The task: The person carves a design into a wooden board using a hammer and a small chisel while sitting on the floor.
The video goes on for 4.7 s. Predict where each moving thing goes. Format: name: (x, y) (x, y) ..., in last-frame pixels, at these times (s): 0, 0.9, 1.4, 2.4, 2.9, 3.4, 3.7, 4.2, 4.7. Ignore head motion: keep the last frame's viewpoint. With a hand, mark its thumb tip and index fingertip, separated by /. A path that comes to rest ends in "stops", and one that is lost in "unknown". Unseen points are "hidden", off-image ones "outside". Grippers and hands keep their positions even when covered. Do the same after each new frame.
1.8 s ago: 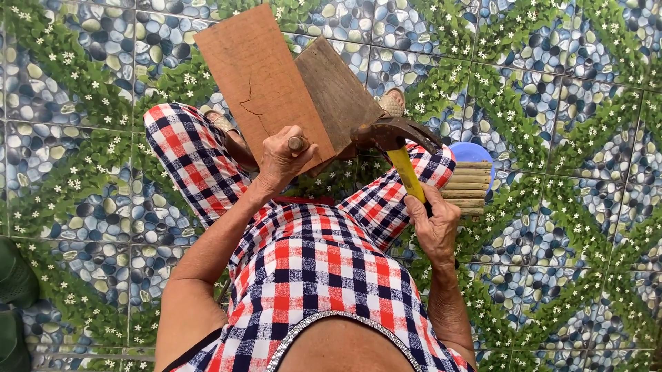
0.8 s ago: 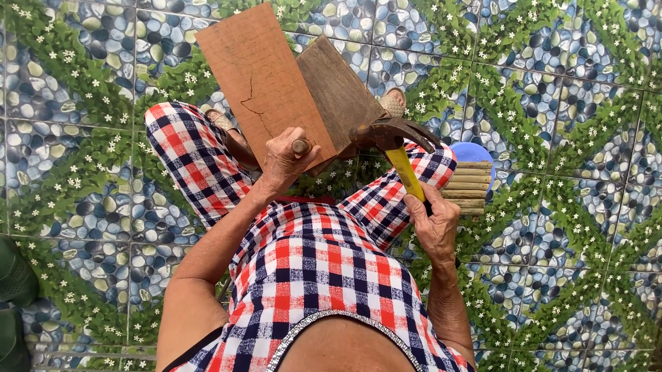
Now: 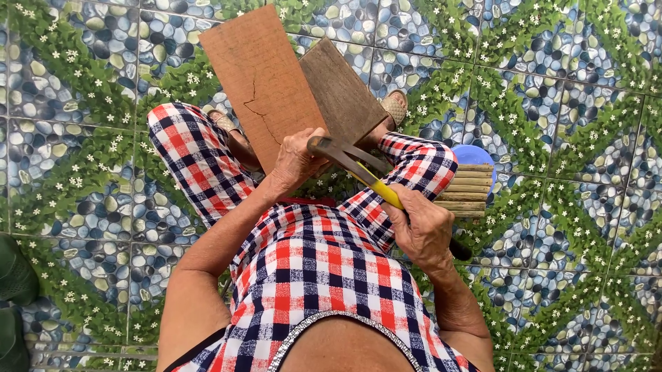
claw hammer with yellow and black handle: (381, 188) (393, 177) (388, 176) (384, 176) (370, 187) (363, 186) (389, 176) (387, 184) (376, 184)
small chisel with wooden handle: (311, 149) (297, 149) (299, 151) (301, 153) (299, 153) (301, 153) (309, 146) (313, 149) (314, 151)
left hand: (336, 152)/(321, 148) (318, 149)/(304, 155) (320, 149)/(305, 155) (317, 151)/(303, 154) (321, 151)/(310, 156) (317, 150)/(308, 154) (323, 145)/(313, 148) (328, 148)/(322, 153) (333, 153)/(324, 150)
right hand: (386, 202)/(388, 187) (402, 202)/(404, 187) (397, 202)/(399, 189) (393, 200)/(395, 187) (378, 204)/(380, 188) (377, 203)/(376, 189) (396, 201)/(401, 184) (396, 203)/(399, 186) (391, 202)/(391, 189)

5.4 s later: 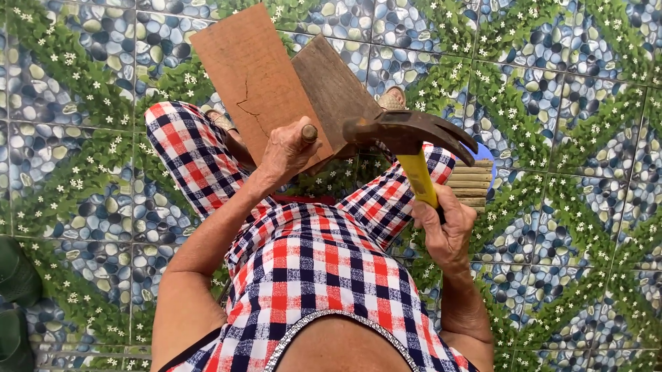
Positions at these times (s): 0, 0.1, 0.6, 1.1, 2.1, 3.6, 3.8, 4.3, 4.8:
claw hammer with yellow and black handle: (416, 170) (415, 171) (389, 174) (375, 179) (373, 169) stops
small chisel with wooden handle: (308, 135) (306, 135) (309, 143) (276, 142) (270, 154) (263, 160) stops
left hand: (320, 139)/(307, 140) (319, 137)/(305, 138) (319, 147)/(308, 144) (288, 151)/(286, 146) (289, 152)/(283, 146) (278, 157)/(271, 152) stops
right hand: (416, 200)/(414, 187) (414, 200)/(414, 190) (398, 200)/(399, 188) (378, 202)/(372, 203) (368, 181)/(369, 187) stops

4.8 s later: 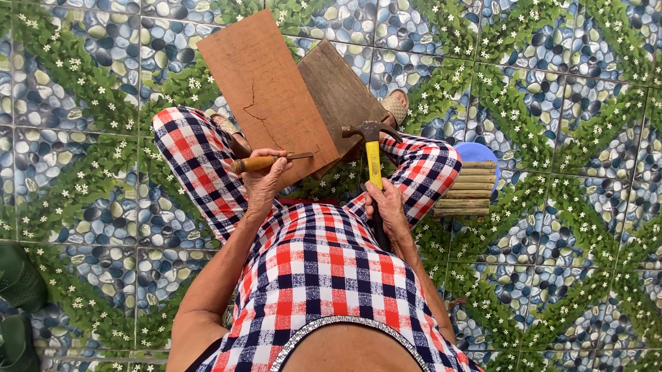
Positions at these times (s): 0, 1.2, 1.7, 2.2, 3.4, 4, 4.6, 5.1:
claw hammer with yellow and black handle: (373, 169) (374, 169) (377, 168) (360, 179) stops
small chisel with wooden handle: (268, 161) (281, 156) (294, 130) (265, 131) (308, 131) stops
left hand: (285, 157)/(277, 153) (302, 151)/(294, 148) (307, 137)/(298, 137) (282, 132)/(273, 135) (319, 140)/(308, 136) stops
right hand: (369, 182)/(371, 189) (369, 183)/(369, 189) (372, 182)/(371, 188) (356, 196)/(357, 199) stops

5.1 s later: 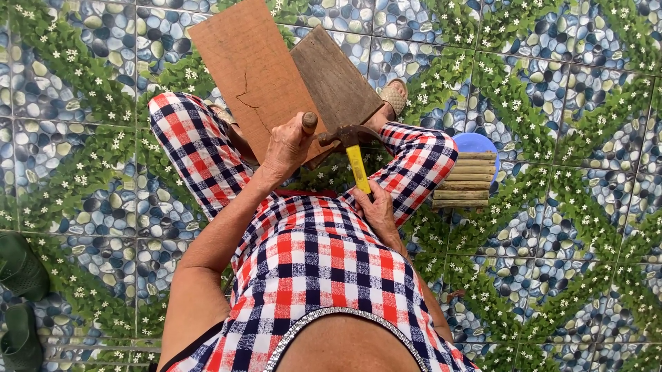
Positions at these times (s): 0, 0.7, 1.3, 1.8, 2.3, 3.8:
claw hammer with yellow and black handle: (358, 170) (373, 171) (377, 155) (381, 152) (396, 156) (367, 152)
small chisel with wooden handle: (308, 126) (304, 135) (308, 134) (310, 134) (262, 121) (282, 141)
left hand: (318, 131)/(308, 130) (320, 131)/(313, 136) (318, 134)/(309, 137) (322, 136)/(311, 139) (287, 121)/(274, 127) (306, 136)/(291, 143)
right hand: (354, 190)/(356, 191) (379, 191)/(384, 176) (392, 174)/(390, 163) (398, 170)/(395, 163) (394, 173)/(387, 176) (360, 171)/(374, 153)

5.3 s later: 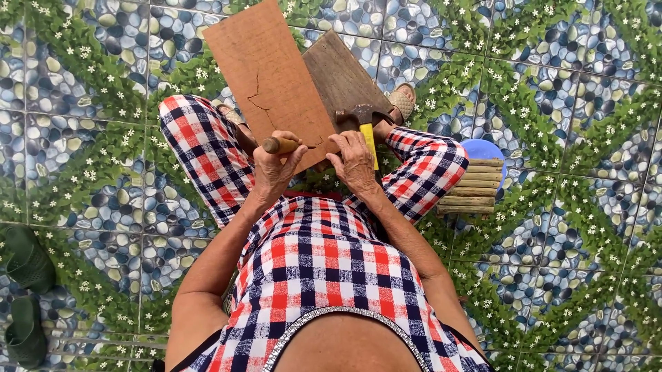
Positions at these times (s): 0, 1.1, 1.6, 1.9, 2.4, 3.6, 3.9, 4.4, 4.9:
claw hammer with yellow and black handle: (369, 150) (369, 150) (369, 150) (369, 150) (369, 150) (371, 148) (388, 148) (394, 155) (407, 163)
small chisel with wooden handle: (287, 146) (328, 122) (327, 124) (328, 125) (328, 126) (323, 128) (323, 129) (326, 132) (327, 133)
left hand: (307, 144)/(298, 145) (333, 135)/(323, 130) (332, 137)/(322, 129) (332, 137)/(323, 129) (333, 140)/(323, 132) (333, 136)/(319, 138) (332, 137)/(321, 138) (334, 143)/(325, 140) (335, 143)/(324, 142)
right hand: (327, 153)/(330, 139) (327, 146)/(330, 147) (325, 147)/(328, 149) (326, 145)/(330, 149) (325, 146)/(328, 149) (363, 157)/(371, 156) (382, 157)/(385, 147) (400, 174)/(403, 149) (408, 186)/(415, 156)

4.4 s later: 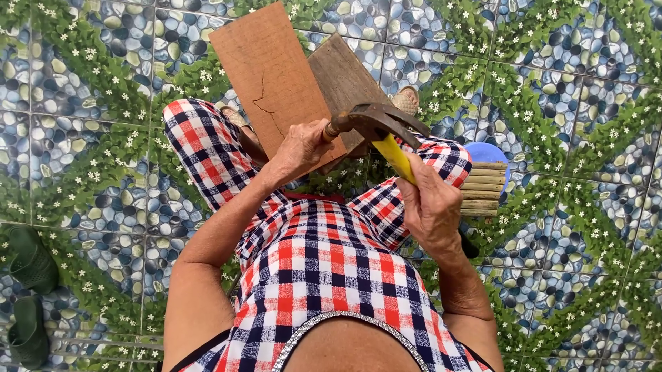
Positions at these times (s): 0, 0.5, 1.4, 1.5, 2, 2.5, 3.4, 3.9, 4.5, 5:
claw hammer with yellow and black handle: (396, 158) (410, 166) (401, 164) (384, 161) (390, 178) (373, 196) (375, 194) (376, 195) (375, 195) (386, 187)
small chisel with wooden handle: (328, 133) (329, 135) (325, 136) (322, 139) (286, 126) (292, 135) (302, 135) (303, 135) (306, 135) (309, 136)
left hand: (336, 144)/(327, 142) (337, 144)/(326, 144) (338, 144)/(324, 146) (336, 144)/(323, 147) (306, 130)/(296, 136) (309, 138)/(299, 145) (316, 138)/(305, 144) (316, 140)/(306, 145) (317, 141)/(309, 145) (319, 140)/(311, 144)
right hand: (403, 176)/(405, 152) (411, 188)/(417, 159) (405, 182)/(408, 155) (393, 178)/(388, 156) (384, 190)/(384, 178) (366, 208)/(369, 198) (367, 208)/(370, 198) (367, 208)/(370, 198) (367, 208)/(371, 198) (382, 194)/(383, 183)

